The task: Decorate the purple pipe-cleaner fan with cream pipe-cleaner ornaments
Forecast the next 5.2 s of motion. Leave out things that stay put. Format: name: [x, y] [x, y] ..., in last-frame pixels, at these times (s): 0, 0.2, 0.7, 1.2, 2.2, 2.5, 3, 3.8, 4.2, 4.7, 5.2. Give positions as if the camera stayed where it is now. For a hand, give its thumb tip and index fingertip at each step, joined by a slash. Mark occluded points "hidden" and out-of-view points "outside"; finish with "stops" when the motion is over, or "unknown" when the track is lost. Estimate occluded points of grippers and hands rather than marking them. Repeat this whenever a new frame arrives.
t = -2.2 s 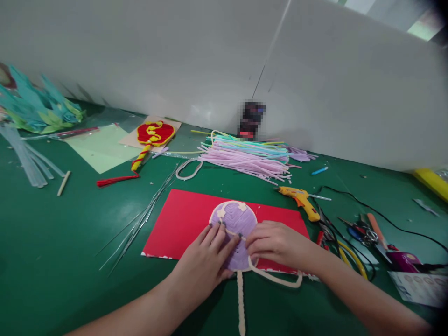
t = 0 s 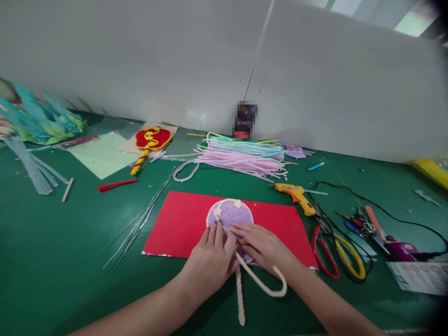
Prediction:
cream pipe cleaner: [251, 273] [251, 273] [217, 276] [205, 281] [198, 279] [199, 278] [210, 279] [229, 241] [228, 243] [221, 247] [221, 251]
left hand: [235, 255]/[231, 235] [238, 253]/[230, 234] [222, 246]/[223, 241] [215, 249]/[221, 245] [215, 251]/[220, 246] [213, 249]/[219, 244] [218, 248]/[222, 243] [216, 247]/[220, 244] [218, 247]/[224, 238] [220, 246]/[226, 232] [223, 250]/[232, 227]
right hand: [243, 245]/[230, 234] [243, 246]/[231, 232] [242, 247]/[231, 230] [241, 245]/[235, 244] [250, 250]/[238, 239] [249, 246]/[241, 241] [248, 246]/[241, 242] [245, 237]/[240, 232] [235, 231]/[235, 234] [235, 229]/[238, 236] [243, 232]/[239, 228]

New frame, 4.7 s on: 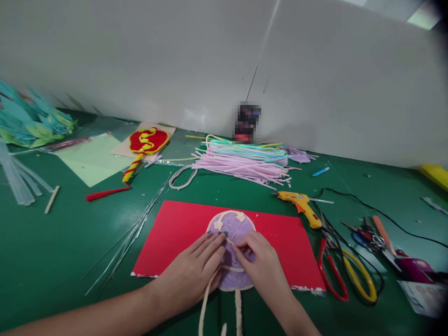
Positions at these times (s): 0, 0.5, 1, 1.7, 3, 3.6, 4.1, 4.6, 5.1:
cream pipe cleaner: [221, 267] [220, 272] [261, 279] [258, 273] [247, 281] [239, 271] [232, 264] stops
left hand: [218, 266]/[226, 249] [222, 271]/[232, 243] [226, 277]/[233, 243] [231, 279]/[234, 242] [235, 285]/[236, 242] [245, 282]/[236, 243] [225, 258]/[224, 226] [217, 251]/[232, 236] [223, 250]/[228, 232]
right hand: [236, 246]/[239, 254] [244, 250]/[240, 245] [246, 238]/[244, 240] [250, 235]/[242, 233] [239, 261]/[241, 233] stops

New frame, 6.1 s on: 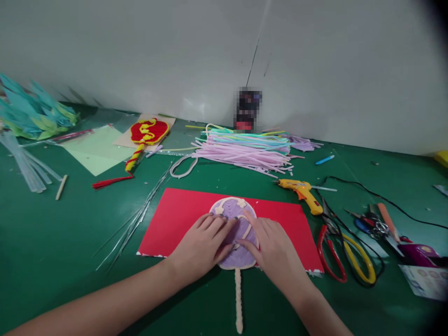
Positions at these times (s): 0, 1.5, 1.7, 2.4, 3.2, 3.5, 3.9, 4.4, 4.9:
cream pipe cleaner: [245, 235] [235, 220] [229, 221] [236, 244] [221, 246] [224, 253] [228, 253] [233, 250] [233, 249]
left hand: [232, 245]/[237, 221] [230, 250]/[243, 235] [230, 250]/[241, 234] [222, 253]/[235, 233] [192, 237]/[200, 230] [203, 236]/[209, 231] [228, 233]/[228, 237] [225, 246]/[226, 247] [225, 248]/[231, 248]
right hand: [241, 241]/[243, 214] [246, 225]/[236, 219] [230, 214]/[218, 212] [229, 216]/[221, 210] [228, 215]/[218, 215] [229, 217]/[218, 215] [230, 213]/[220, 213] stops

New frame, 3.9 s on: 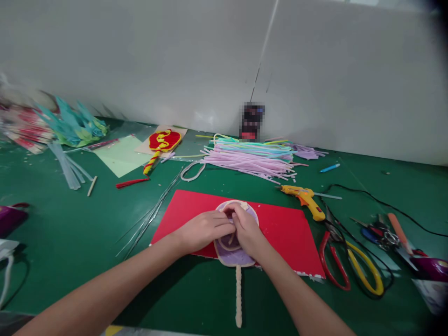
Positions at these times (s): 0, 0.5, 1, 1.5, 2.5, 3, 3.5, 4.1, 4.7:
cream pipe cleaner: [230, 249] [234, 247] [234, 246] [233, 246] [233, 244] [239, 246] [245, 239] stops
left hand: [229, 231]/[230, 235] [227, 243]/[228, 245] [227, 246]/[233, 246] [227, 244]/[233, 246] [225, 239]/[232, 240] stops
right hand: [233, 213]/[223, 213] [232, 212]/[222, 212] [231, 211]/[222, 213] [232, 210]/[222, 214] [234, 209]/[224, 211] [246, 224]/[240, 215] [256, 242]/[249, 230] [251, 244]/[247, 225] [251, 241]/[249, 226]

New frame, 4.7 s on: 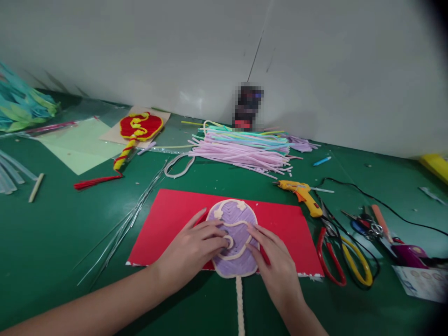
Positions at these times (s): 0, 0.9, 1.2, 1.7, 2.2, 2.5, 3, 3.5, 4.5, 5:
cream pipe cleaner: [246, 245] [278, 237] [229, 251] [224, 253] [238, 229] [241, 235] [245, 231] [240, 240] [245, 256] [245, 254]
left hand: [222, 248]/[231, 246] [209, 238]/[215, 233] [218, 251]/[226, 228] [219, 239]/[223, 233] [220, 202]/[223, 206] [211, 195]/[213, 197] [228, 213]/[239, 208] [225, 208]/[222, 220] [219, 242]/[227, 218] [220, 255]/[238, 242]
right hand: [251, 247]/[248, 230] [290, 264]/[280, 259] [255, 268]/[237, 262] [249, 276]/[231, 270] [260, 247]/[249, 242] [262, 247]/[253, 246] [261, 247]/[252, 244] [260, 250]/[250, 248] [277, 255]/[270, 262] [274, 241]/[267, 248]

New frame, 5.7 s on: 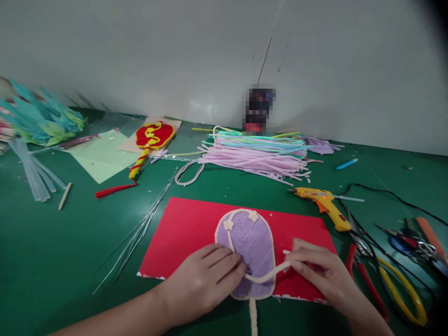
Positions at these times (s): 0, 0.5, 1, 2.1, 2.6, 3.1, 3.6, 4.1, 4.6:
cream pipe cleaner: [260, 279] [258, 277] [258, 276] [258, 274] [263, 274] [264, 276] [264, 276] [267, 272] [271, 269]
left hand: [234, 278]/[251, 271] [231, 271]/[248, 265] [229, 270]/[245, 261] [230, 268]/[243, 260] [229, 268]/[243, 260] [227, 270]/[243, 262] [227, 269]/[243, 263] [228, 269]/[242, 265] [230, 271]/[242, 264]
right hand: [290, 263]/[285, 272] [289, 264]/[284, 274] [288, 266]/[285, 277] [289, 263]/[280, 264] [337, 210]/[343, 206] unknown

